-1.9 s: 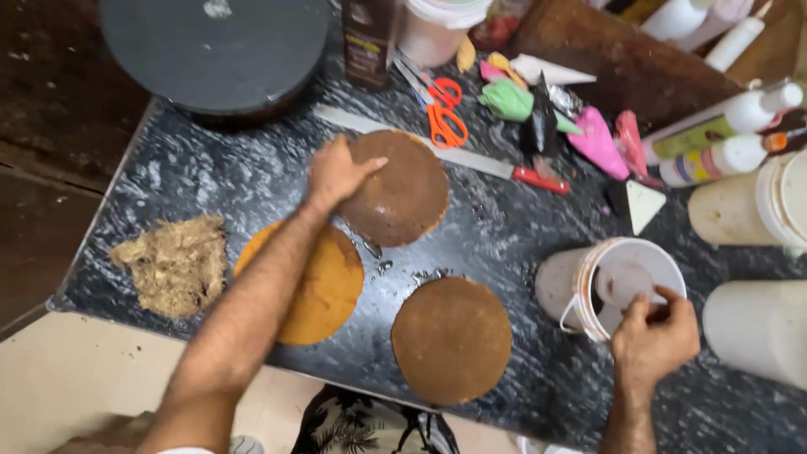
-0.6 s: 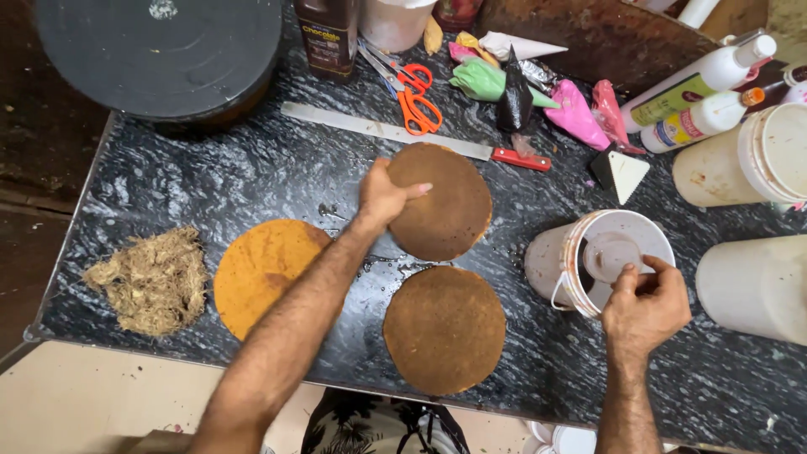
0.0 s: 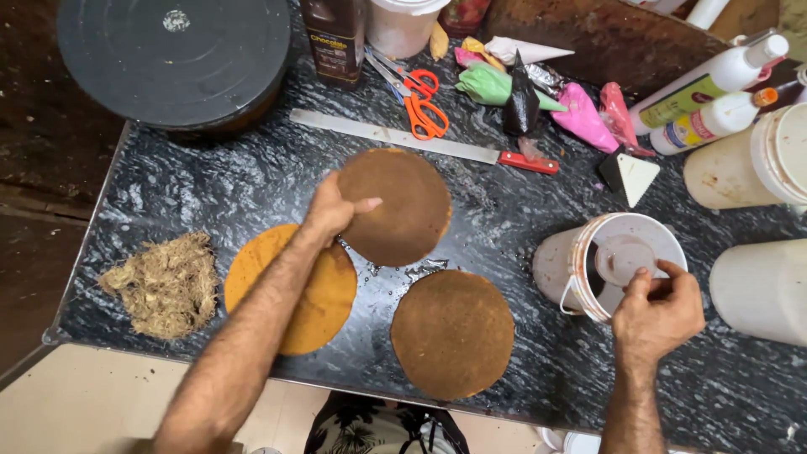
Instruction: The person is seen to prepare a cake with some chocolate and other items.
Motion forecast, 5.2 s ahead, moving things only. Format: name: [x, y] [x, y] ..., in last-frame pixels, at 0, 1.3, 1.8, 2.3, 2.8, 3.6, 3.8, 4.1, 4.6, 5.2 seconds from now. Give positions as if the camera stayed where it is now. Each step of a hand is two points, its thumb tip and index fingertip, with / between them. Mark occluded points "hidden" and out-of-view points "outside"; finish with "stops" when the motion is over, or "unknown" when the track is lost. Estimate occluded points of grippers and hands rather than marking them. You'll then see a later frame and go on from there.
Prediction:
dark brown round cake layer: [393, 207] [387, 188] stops
tan fibrous rag: [164, 285] [158, 170] [184, 155] stops
small stained white bucket: [607, 266] [607, 266] [607, 266] [624, 289] [626, 269] [597, 205] stops
small clear plastic cup: [624, 261] hidden [613, 281] [611, 276] [609, 271] [430, 224] [353, 223] [317, 233] [301, 197] [265, 232]
left hand: [379, 199]/[358, 173] [169, 184]/[143, 169] [544, 308]/[507, 270] [596, 353]/[588, 275] [603, 326]/[587, 258] [339, 316]/[256, 270] [338, 305]/[251, 260] [321, 284]/[240, 253] [324, 270]/[234, 240] [313, 298]/[221, 270]

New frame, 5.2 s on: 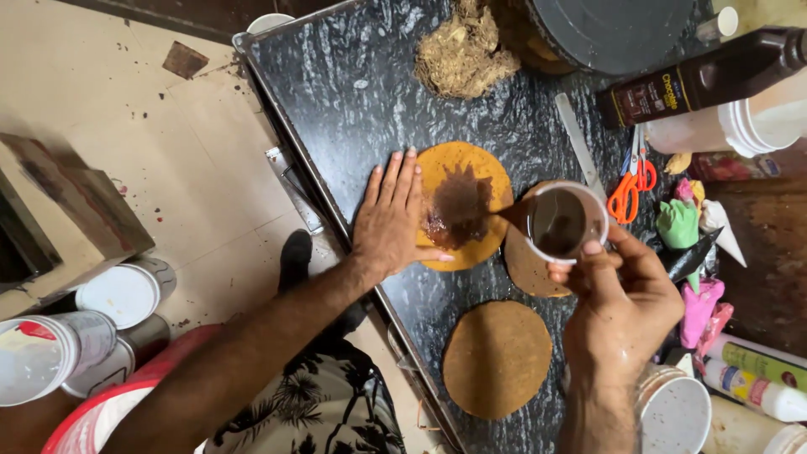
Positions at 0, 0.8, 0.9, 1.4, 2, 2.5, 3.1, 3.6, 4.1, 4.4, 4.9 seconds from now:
small clear plastic cup: [564, 222] [590, 264] [569, 257] [596, 188] [560, 265] [576, 172] [583, 243] [539, 189] [562, 223] [543, 221] [644, 353]
left hand: [448, 262]/[411, 166] [448, 321]/[444, 220] [445, 292]/[420, 191] [461, 227]/[428, 131] [443, 305]/[419, 209] [447, 234]/[414, 142] [438, 341]/[452, 241] [445, 263]/[401, 170] [440, 322]/[449, 225] [444, 290]/[422, 182] [456, 298]/[453, 201]
right hand: [595, 243]/[602, 224] [618, 287]/[631, 268] [601, 279]/[613, 261] [619, 210]/[634, 196] [584, 287]/[600, 271] [599, 193]/[615, 178] [601, 266]/[619, 252] [559, 214]/[581, 198] [569, 238]/[584, 222] [552, 245]/[565, 234] [636, 379]/[655, 393]

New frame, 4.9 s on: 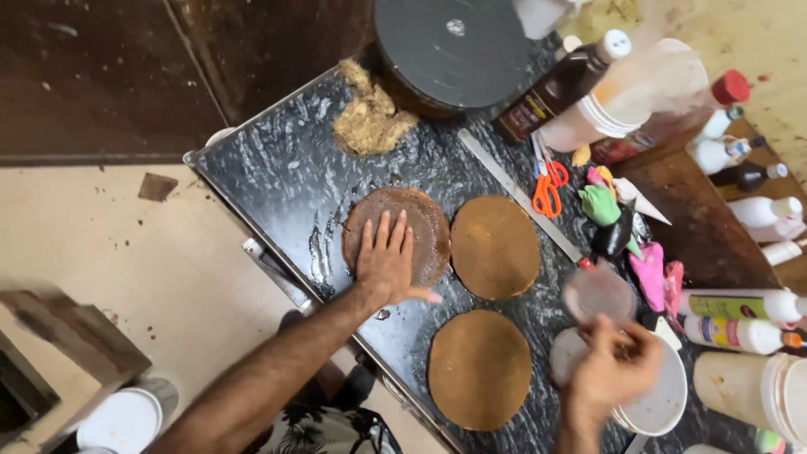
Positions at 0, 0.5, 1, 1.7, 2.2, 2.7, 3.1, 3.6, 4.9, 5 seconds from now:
small stained white bucket: [630, 378] [630, 378] [630, 378] [650, 387] [604, 329] [571, 315] [546, 156] [492, 53] [471, 78] [471, 78]
small clear plastic cup: [599, 295] outside outside [544, 439] [516, 389] [510, 384] [509, 368] [520, 313] [512, 209] [520, 209]
left hand: [436, 303]/[409, 223] [440, 302]/[420, 227] [493, 313]/[455, 259] [571, 412]/[619, 368] [536, 370]/[576, 335] [504, 354]/[537, 303] [532, 179]/[528, 146] [478, 13]/[465, 19] [413, 258]/[401, 178] [419, 253]/[411, 172]
right hand: [600, 320]/[619, 326] [647, 445]/[648, 437] outside outside/[561, 447] [532, 410]/[537, 396] [526, 402]/[531, 385] [523, 388]/[530, 374] [535, 336]/[542, 321] [523, 227]/[535, 215] [530, 227]/[543, 215]

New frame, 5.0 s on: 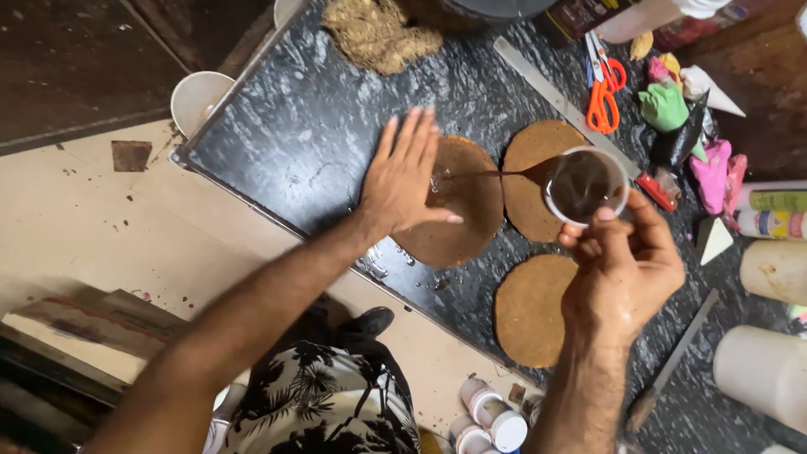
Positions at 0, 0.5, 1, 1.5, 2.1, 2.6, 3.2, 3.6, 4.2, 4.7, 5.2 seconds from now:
small clear plastic cup: [586, 187] [567, 247] [607, 159] [600, 255] [593, 222] [678, 288] [690, 207] [723, 199] [705, 206] [693, 367] [679, 399]
left hand: [456, 226]/[431, 129] [440, 269]/[412, 172] [453, 224]/[423, 127] [442, 327]/[456, 235] [452, 247]/[426, 151] [461, 284]/[458, 197] [531, 228]/[538, 141] [548, 229]/[568, 154] [540, 237]/[533, 143] [521, 295]/[569, 237] [540, 368]/[570, 290]
right hand: [602, 214]/[616, 192] [592, 264]/[604, 243] [624, 184]/[642, 162] [617, 278]/[638, 259] [613, 247]/[623, 230] [691, 310]/[703, 299] [700, 227]/[722, 218] [734, 214]/[759, 207] [714, 229]/[734, 221] [705, 388]/[720, 381] [687, 424]/[711, 424]

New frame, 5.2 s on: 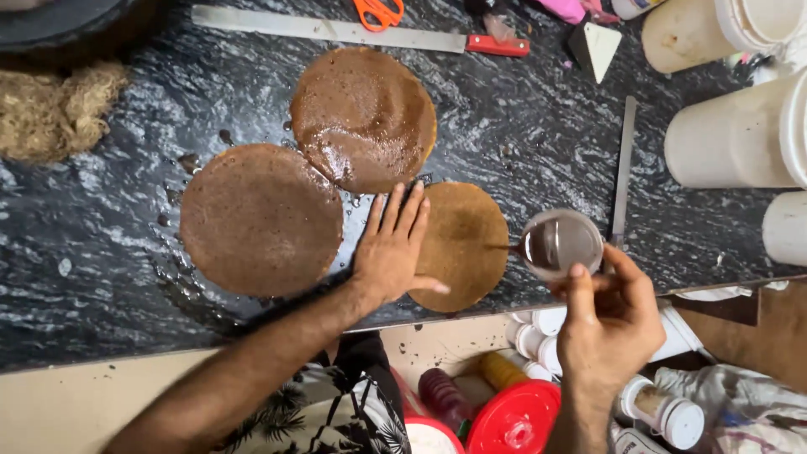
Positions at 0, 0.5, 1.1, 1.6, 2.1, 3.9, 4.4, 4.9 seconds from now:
small clear plastic cup: [561, 246] [567, 241] [495, 277] [538, 247] [531, 244] [523, 231] [437, 231] [319, 230]
left hand: [445, 293]/[422, 198] [444, 315]/[452, 220] [443, 313]/[400, 219] [467, 327]/[452, 241] [439, 311]/[411, 233] [475, 255]/[443, 210] [157, 198]/[106, 188] unknown
right hand: [578, 268]/[602, 249] [581, 260]/[602, 255] [512, 295]/[517, 302] [536, 257]/[548, 261] [534, 257]/[543, 259] [525, 245]/[538, 246] unknown

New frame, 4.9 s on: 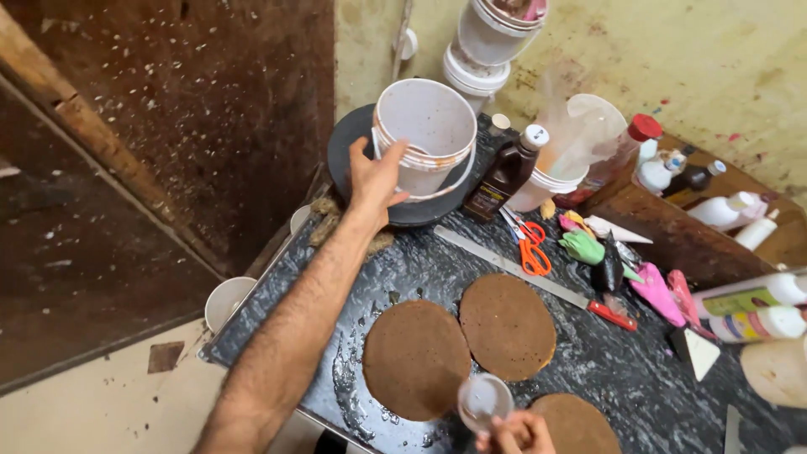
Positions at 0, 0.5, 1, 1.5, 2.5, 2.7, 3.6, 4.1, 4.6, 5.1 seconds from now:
small stained white bucket: [424, 139] [459, 211] [494, 274] [499, 320] [485, 354] [480, 342] [574, 336] [670, 321] [678, 324] [560, 313]
small clear plastic cup: [484, 401] [448, 357] [457, 356] hidden hidden hidden hidden hidden hidden hidden
left hand: [411, 144]/[374, 136] [406, 251]/[390, 197] [430, 342]/[444, 297] [446, 384]/[479, 365] [407, 419]/[429, 444] [401, 423]/[410, 446] [488, 376]/[529, 409] [572, 361]/[612, 379] [580, 366]/[628, 398] [489, 376]/[526, 400]
right hand: [494, 419]/[507, 416] [465, 371]/[472, 370] [474, 369]/[480, 362] [491, 385]/[495, 369] [516, 350]/[523, 339] [526, 365]/[534, 355] [606, 366]/[626, 364] [610, 349]/[622, 338] [641, 371]/[607, 340] [556, 374]/[560, 359]

